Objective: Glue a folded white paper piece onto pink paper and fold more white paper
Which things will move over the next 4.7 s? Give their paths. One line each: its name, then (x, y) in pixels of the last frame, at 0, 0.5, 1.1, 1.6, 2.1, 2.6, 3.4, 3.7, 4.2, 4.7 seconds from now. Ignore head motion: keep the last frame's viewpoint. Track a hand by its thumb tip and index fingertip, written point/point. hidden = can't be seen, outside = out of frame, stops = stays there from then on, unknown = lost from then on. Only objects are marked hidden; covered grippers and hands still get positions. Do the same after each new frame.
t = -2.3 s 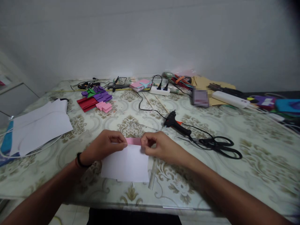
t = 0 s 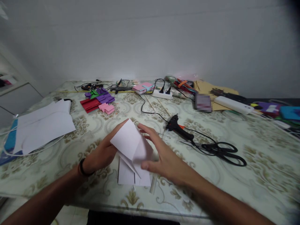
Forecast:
white paper sheet: (131, 145) (134, 139) (136, 135) (139, 143) (139, 164) (133, 156) (120, 116) (129, 124) (135, 137) (128, 169)
pink paper with folded white piece: (133, 170) (133, 170) (133, 170) (133, 170) (133, 170) (133, 170) (96, 155) (79, 150) stops
left hand: (127, 139)/(129, 120) (128, 140)/(130, 143) (121, 133)/(125, 129) (104, 126)/(122, 134) (127, 151)/(131, 148) (122, 139)/(122, 142) (105, 115)/(104, 112) (114, 124)/(117, 122) (130, 146)/(130, 129) (123, 151)/(128, 155)
right hand: (135, 164)/(137, 126) (149, 144)/(141, 126) (153, 133)/(150, 130) (167, 128)/(159, 129) (141, 150)/(142, 155) (145, 148)/(146, 154) (140, 165)/(136, 168) (140, 162)/(137, 164) (147, 163)/(153, 168) (158, 148)/(164, 152)

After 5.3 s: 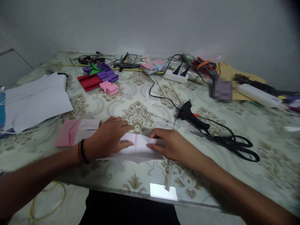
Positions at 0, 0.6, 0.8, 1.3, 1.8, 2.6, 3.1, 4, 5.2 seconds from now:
white paper sheet: (135, 149) (134, 161) (134, 161) (134, 165) (134, 170) (134, 173) (133, 174) (132, 167) (131, 167)
left hand: (130, 142)/(133, 132) (128, 146)/(139, 141) (128, 146)/(140, 139) (129, 147)/(136, 139) (127, 158)/(135, 149) (118, 163)/(128, 162) (119, 162)/(126, 160) (124, 148)/(139, 144) (122, 157)/(136, 151)
right hand: (149, 145)/(150, 141) (148, 150)/(141, 133) (149, 151)/(143, 138) (150, 151)/(142, 144) (156, 159)/(141, 151) (155, 164)/(143, 159) (154, 168)/(144, 162) (151, 179)/(142, 169) (152, 184)/(141, 172)

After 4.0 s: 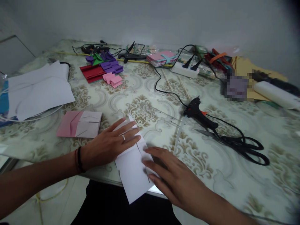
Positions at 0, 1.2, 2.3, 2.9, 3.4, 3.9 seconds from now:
white paper sheet: (133, 161) (132, 161) (130, 160) (131, 145) stops
left hand: (125, 142)/(140, 139) (122, 151)/(138, 145) (124, 148)/(134, 141) (139, 152)/(138, 136) stops
right hand: (151, 174)/(143, 164) (152, 179)/(142, 167) (153, 178)/(142, 169) (151, 179)/(140, 164) (152, 181)/(140, 165) (152, 182)/(140, 165)

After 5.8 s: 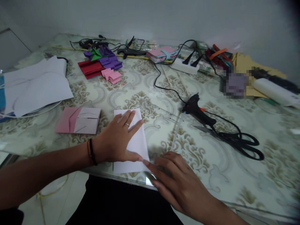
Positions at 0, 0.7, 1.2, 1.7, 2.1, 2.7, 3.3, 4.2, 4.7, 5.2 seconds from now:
white paper sheet: (131, 141) (131, 141) (132, 141) (132, 141) (132, 141) (131, 141) (134, 152) (137, 149) stops
left hand: (141, 159)/(142, 121) (139, 157)/(142, 121) (141, 160)/(140, 119) (142, 160)/(139, 118) (141, 160)/(139, 118) (141, 160)/(141, 120) (135, 138)/(131, 123) (136, 131)/(134, 134) (134, 133)/(132, 135) (134, 133)/(130, 137)
right hand: (155, 179)/(146, 164) (140, 157)/(143, 138) (148, 138)/(142, 124) (144, 123)/(141, 111) (148, 133)/(143, 119) (163, 186)/(147, 166) (146, 150)/(147, 142) (144, 131)/(142, 132) (144, 134)/(145, 135) (143, 133)/(142, 134)

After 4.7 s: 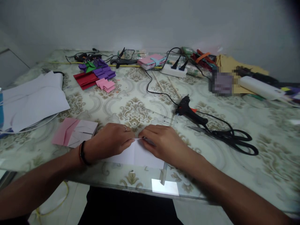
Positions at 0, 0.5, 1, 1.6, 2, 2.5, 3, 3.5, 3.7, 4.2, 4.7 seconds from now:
white paper sheet: (134, 153) (135, 155) (135, 154) (127, 145) (131, 152) (129, 154) (144, 143) (132, 156) (132, 146) (138, 108) (139, 132)
left hand: (131, 139)/(129, 141) (130, 139)/(127, 144) (131, 137)/(128, 142) (123, 130)/(122, 136) (128, 135)/(129, 133) (125, 138)/(127, 140) (111, 121)/(108, 120) (126, 142)/(125, 143) (125, 137)/(116, 140) (126, 111)/(124, 111) (134, 128)/(134, 132)
right hand: (140, 139)/(141, 140) (138, 138)/(138, 140) (140, 137)/(140, 137) (166, 125)/(164, 125) (145, 135)/(143, 139) (143, 138)/(141, 141) (159, 126)/(160, 130) (146, 136)/(147, 141) (150, 127)/(148, 128) (154, 125)/(150, 103) (145, 130)/(144, 139)

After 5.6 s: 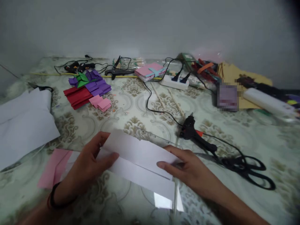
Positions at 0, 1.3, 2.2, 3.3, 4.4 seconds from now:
white paper sheet: (138, 161) (134, 177) (138, 176) (125, 176) (125, 173)
left hand: (118, 152)/(114, 143) (124, 165)/(132, 157) (131, 164)/(136, 155) (122, 177)/(125, 178) (129, 184)/(132, 154)
right hand: (155, 161)/(156, 161) (151, 164)/(151, 168) (155, 193)/(138, 173) (143, 194)/(126, 173) (134, 190)/(124, 170)

